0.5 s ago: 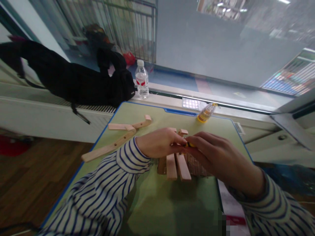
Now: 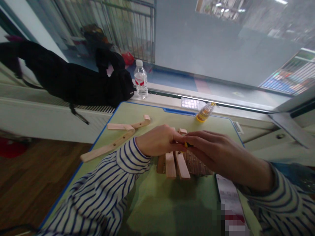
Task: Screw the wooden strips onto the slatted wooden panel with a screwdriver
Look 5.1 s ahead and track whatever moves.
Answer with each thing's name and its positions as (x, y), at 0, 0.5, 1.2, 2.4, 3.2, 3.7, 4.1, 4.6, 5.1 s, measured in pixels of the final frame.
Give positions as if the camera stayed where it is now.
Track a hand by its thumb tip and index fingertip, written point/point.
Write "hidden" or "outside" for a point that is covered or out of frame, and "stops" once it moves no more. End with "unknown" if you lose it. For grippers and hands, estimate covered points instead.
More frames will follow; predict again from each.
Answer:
yellow and black screwdriver: (188, 145) (188, 141) (188, 144) (186, 143) (192, 142) (190, 143) (190, 145) (191, 139) (190, 142)
right hand: (192, 152)/(179, 141) (188, 150)/(184, 141) (191, 153)/(179, 137) (191, 151)/(180, 139) (190, 150)/(185, 137) (196, 148)/(190, 146) (193, 150)/(184, 143) (189, 146)/(187, 140) (190, 149)/(181, 134)

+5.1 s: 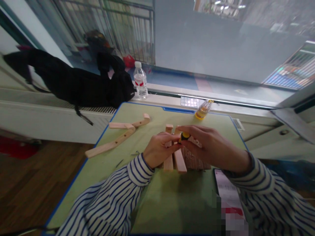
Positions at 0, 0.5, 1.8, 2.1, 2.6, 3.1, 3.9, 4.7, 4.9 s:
left hand: (181, 146)/(182, 139) (182, 146)/(180, 143) (182, 147)/(180, 139) (182, 147)/(181, 142) (182, 147)/(181, 141) (182, 146)/(185, 145) (182, 147)/(182, 144) (181, 146)/(184, 147) (182, 148)/(182, 143)
right hand: (184, 143)/(176, 129) (184, 146)/(176, 140) (185, 143)/(176, 137) (185, 144)/(175, 137) (185, 144)/(177, 139) (183, 142)/(181, 134) (184, 146)/(175, 141) (181, 142)/(178, 134) (180, 143)/(176, 132)

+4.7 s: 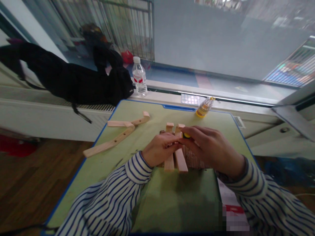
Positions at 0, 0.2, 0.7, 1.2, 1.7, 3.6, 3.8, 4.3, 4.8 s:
yellow and black screwdriver: (187, 135) (186, 136) (182, 140) (184, 137) (185, 136) (186, 145) (187, 145) (179, 142) (181, 143)
left hand: (182, 146)/(185, 146) (184, 147)/(183, 142) (184, 148)/(184, 146) (183, 146)/(185, 148) (174, 142)/(179, 139) (165, 144)/(173, 136) stops
right hand: (183, 142)/(179, 133) (181, 142)/(177, 131) (186, 147)/(175, 138) (182, 144)/(178, 134) (183, 143)/(177, 133) (188, 150)/(184, 149) (191, 155)/(185, 148) (184, 149)/(184, 152) (188, 152)/(189, 155)

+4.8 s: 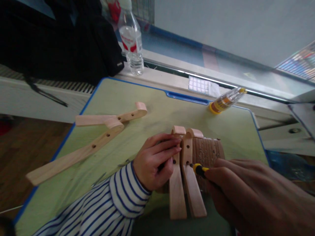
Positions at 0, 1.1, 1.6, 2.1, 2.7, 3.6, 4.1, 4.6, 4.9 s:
yellow and black screwdriver: (201, 170) (201, 173) (210, 173) (208, 173) (206, 173) (224, 172) stops
left hand: (171, 159)/(183, 151) (171, 160)/(183, 152) (172, 160)/(184, 152) (173, 160)/(184, 151) (172, 160)/(184, 151) (201, 168)/(202, 155) (207, 172)/(204, 157) (204, 169)/(205, 159) (206, 172)/(205, 165)
right hand: (217, 193)/(220, 203) (216, 196)/(212, 198) (213, 187)/(218, 189) (214, 184)/(205, 175) (210, 190)/(212, 184) (224, 194)/(211, 160) (226, 189)/(212, 169) (223, 189)/(212, 168) (223, 189)/(224, 171)

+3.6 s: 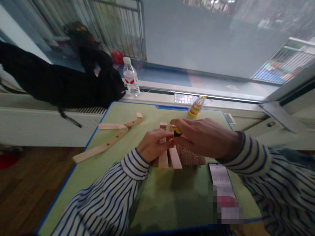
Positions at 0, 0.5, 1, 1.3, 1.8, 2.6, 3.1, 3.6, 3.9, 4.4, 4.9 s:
left hand: (176, 143)/(177, 137) (179, 144)/(177, 136) (177, 143)/(178, 138) (178, 143)/(179, 142) (177, 144)/(175, 137) (177, 144)/(176, 143) stops
right hand: (175, 139)/(174, 131) (180, 140)/(175, 135) (178, 141)/(175, 134) (178, 140)/(183, 136) (175, 141)/(180, 136) (180, 141)/(177, 138) (180, 143)/(176, 141) (174, 142)/(179, 139) (175, 140)/(180, 138) (176, 141)/(179, 137) (181, 143)/(176, 141)

